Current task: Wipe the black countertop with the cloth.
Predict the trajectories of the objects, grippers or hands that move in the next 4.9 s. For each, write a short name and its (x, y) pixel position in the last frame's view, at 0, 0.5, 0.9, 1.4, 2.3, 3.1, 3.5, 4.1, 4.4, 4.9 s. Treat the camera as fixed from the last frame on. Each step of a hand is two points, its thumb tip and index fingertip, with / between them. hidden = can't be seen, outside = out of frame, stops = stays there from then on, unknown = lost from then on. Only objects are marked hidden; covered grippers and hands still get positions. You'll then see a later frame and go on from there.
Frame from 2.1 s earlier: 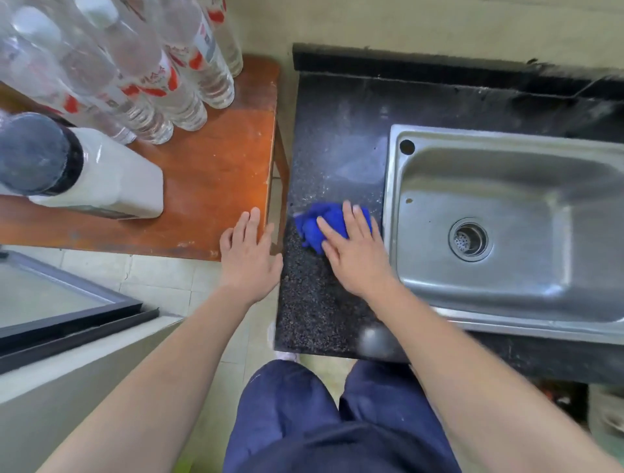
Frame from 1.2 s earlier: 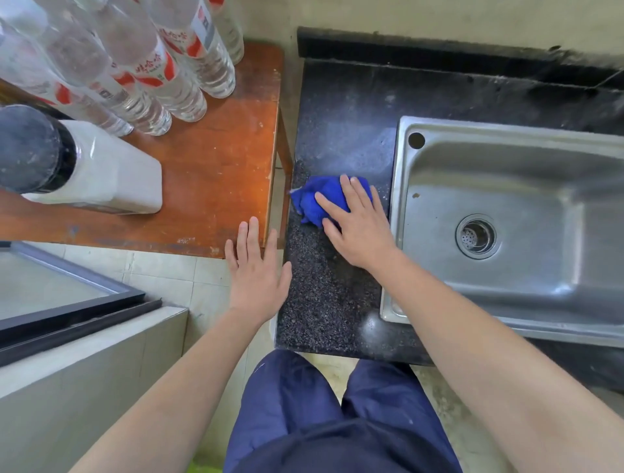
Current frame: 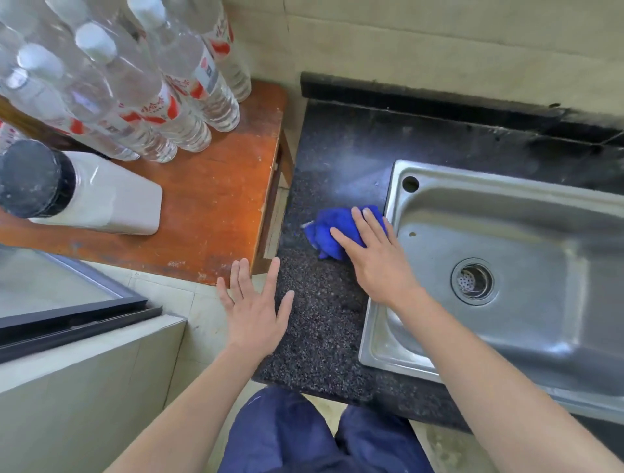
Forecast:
blue cloth: (339, 230) (311, 151) (367, 180) (326, 143) (307, 121) (353, 183) (582, 239) (614, 247) outside outside
left hand: (288, 291)/(273, 260) (298, 272)/(287, 241) (299, 272)/(288, 242) (298, 272)/(286, 241) (311, 254)/(300, 206) (314, 256)/(301, 203) (411, 264)/(399, 215) (499, 251)/(511, 202) (551, 273)/(569, 223) outside
right hand: (359, 257)/(338, 234) (315, 172)/(302, 146) (383, 200)/(365, 187) (340, 161)/(324, 135) (313, 143)/(304, 112) (377, 202)/(358, 172) (592, 262)/(587, 234) (622, 269)/(623, 245) outside outside

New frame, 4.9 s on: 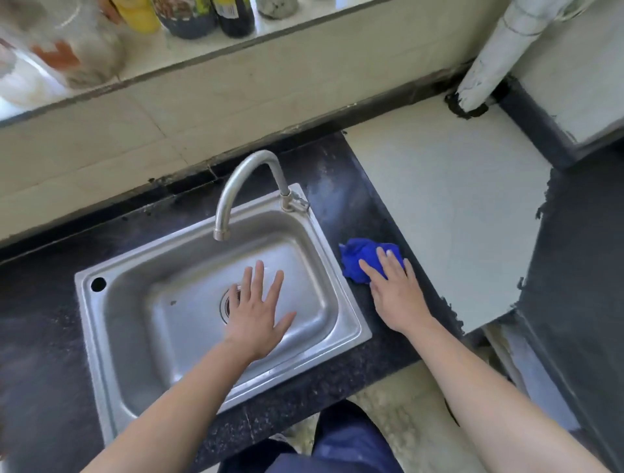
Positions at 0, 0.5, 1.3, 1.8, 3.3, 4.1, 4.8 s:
blue cloth: (369, 259) (386, 279) (314, 174) (301, 172) (342, 184) (337, 161) (302, 153)
left hand: (292, 309)/(277, 270) (362, 334)/(343, 298) (363, 249)/(316, 233) (370, 249)/(316, 233) stops
right hand: (377, 287)/(368, 265) (389, 301)/(386, 276) (328, 191)/(311, 178) (316, 183)/(298, 172) (358, 198)/(342, 185) (339, 177)/(335, 159) (302, 171)/(297, 155)

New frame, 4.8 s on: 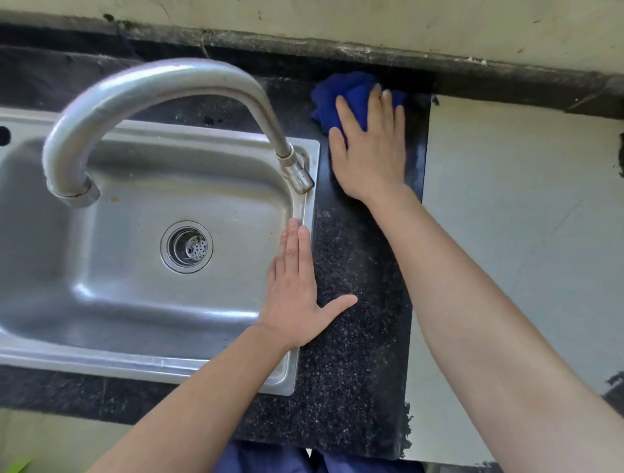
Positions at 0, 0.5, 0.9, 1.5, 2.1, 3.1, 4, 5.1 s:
blue cloth: (353, 100) (350, 105) (349, 112) (310, 107) (343, 106) (316, 239) (174, 94) (212, 89)
left hand: (355, 294)/(301, 228) (355, 293)/(302, 228) (355, 294)/(302, 228) (355, 295)/(300, 228) (356, 296)/(302, 228) (156, 235)/(143, 197) (121, 184)/(113, 128) (59, 194)/(43, 145)
right hand: (335, 129)/(344, 98) (342, 134)/(348, 106) (360, 141)/(355, 111) (322, 132)/(311, 105) (351, 133)/(352, 107) (302, 267)/(316, 247) (163, 124)/(173, 108) (206, 112)/(214, 91)

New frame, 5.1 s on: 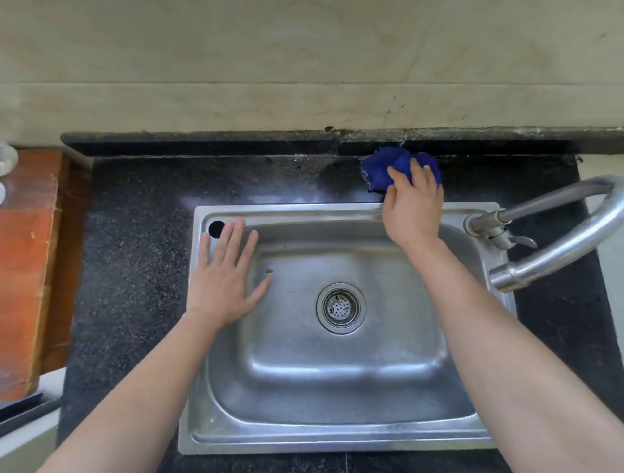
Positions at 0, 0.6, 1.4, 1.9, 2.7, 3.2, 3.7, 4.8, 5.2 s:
blue cloth: (398, 170) (397, 168) (391, 172) (329, 173) (353, 164) (370, 167) (268, 174) (272, 170) (215, 176)
left hand: (266, 275)/(245, 232) (262, 273)/(239, 228) (263, 275)/(239, 228) (263, 275)/(238, 229) (266, 278)/(239, 228) (259, 276)/(241, 229) (165, 293)/(150, 251) stops
right hand: (394, 189)/(394, 170) (404, 188)/(406, 169) (399, 197)/(397, 173) (331, 195)/(326, 179) (343, 191)/(348, 176) (355, 179)/(369, 162) (261, 189)/(272, 163) (247, 172)/(279, 177) (206, 195)/(223, 184)

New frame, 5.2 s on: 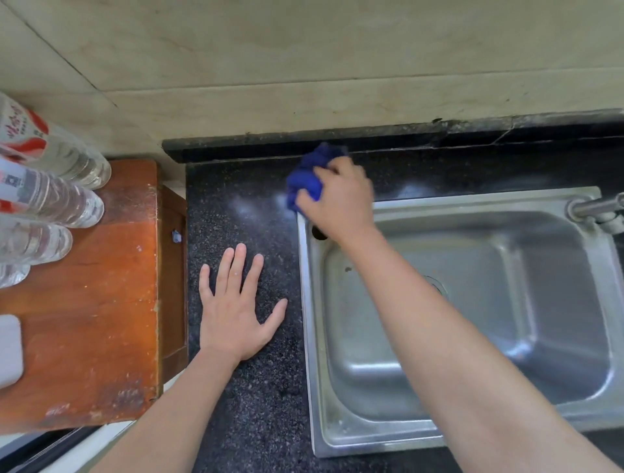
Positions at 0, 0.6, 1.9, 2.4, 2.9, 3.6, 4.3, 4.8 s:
blue cloth: (315, 177) (318, 174) (313, 174) (255, 181) (202, 249) (246, 342) (220, 365) (374, 375)
left hand: (278, 299)/(254, 258) (279, 299)/(255, 259) (189, 294)/(153, 259) (187, 295)/(152, 259) (182, 297)/(151, 261) (182, 296)/(150, 261) (186, 301)/(152, 262) (299, 465)/(255, 382)
right hand: (309, 196)/(320, 184) (308, 196)/(323, 179) (297, 190)/(311, 161) (242, 194)/(246, 167) (199, 279)/(189, 251) (246, 380)/(235, 343) (220, 412)/(208, 370) (392, 423)/(381, 399)

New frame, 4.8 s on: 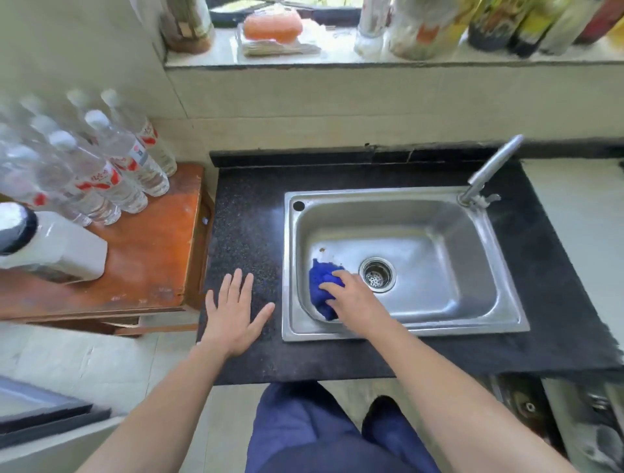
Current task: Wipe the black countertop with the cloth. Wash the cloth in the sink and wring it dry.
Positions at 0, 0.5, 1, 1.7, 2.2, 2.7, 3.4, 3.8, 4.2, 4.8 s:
blue cloth: (326, 288) (461, 283) (421, 274) (410, 279) (405, 282) (399, 288) (399, 288) (399, 288) (398, 287) (411, 246)
left hand: (268, 304)/(247, 274) (415, 323)/(384, 275) (382, 283)/(353, 245) (394, 296)/(371, 275) (391, 285)/(382, 277) (388, 299)/(371, 277) (386, 307)/(366, 289) (385, 305)/(367, 289) (385, 299)/(372, 285) (385, 245)/(381, 249)
right hand: (333, 309)/(327, 296) (478, 290)/(464, 274) (442, 260)/(430, 258) (438, 271)/(437, 276) (426, 299)/(427, 291) (449, 251)/(445, 242) (475, 219)/(481, 201) (445, 250)/(452, 227) (414, 303)/(403, 285) (430, 245)/(423, 244)

